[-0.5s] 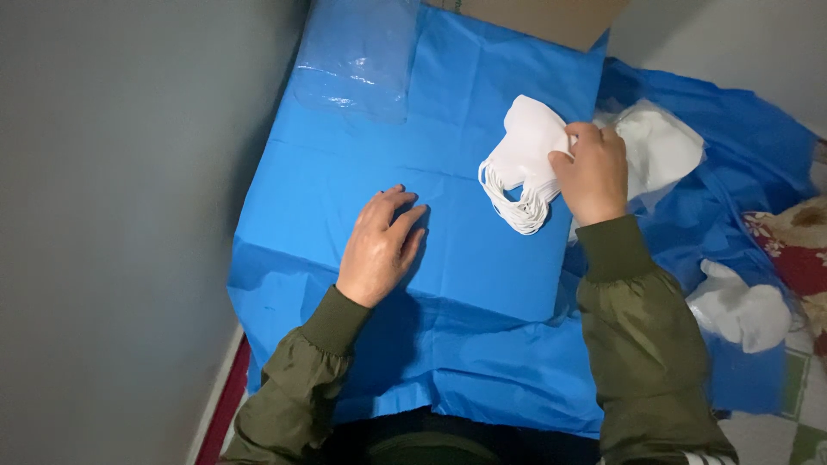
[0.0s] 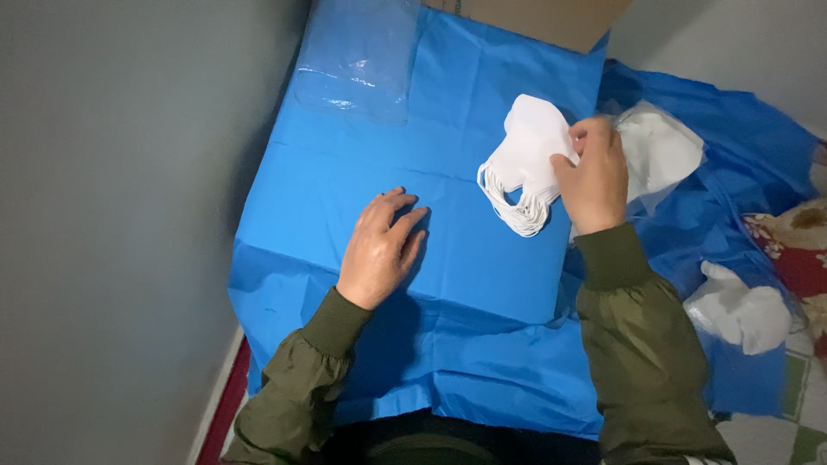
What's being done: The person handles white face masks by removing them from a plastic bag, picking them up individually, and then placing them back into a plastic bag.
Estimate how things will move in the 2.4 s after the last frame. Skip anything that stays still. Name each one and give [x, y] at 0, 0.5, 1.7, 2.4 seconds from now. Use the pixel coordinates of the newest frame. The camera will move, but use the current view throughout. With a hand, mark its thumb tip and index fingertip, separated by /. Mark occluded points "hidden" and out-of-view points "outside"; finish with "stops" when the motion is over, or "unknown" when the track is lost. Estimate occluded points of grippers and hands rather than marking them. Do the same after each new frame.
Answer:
white face mask: [535, 142] [484, 184] [444, 186] [444, 186]
left hand: [421, 231]/[424, 212] [427, 212]/[403, 159] [380, 188]/[378, 174] [379, 189]/[380, 177]
right hand: [558, 157]/[575, 131] [511, 205]/[510, 174] [564, 162]/[579, 140] [559, 165]/[571, 163]

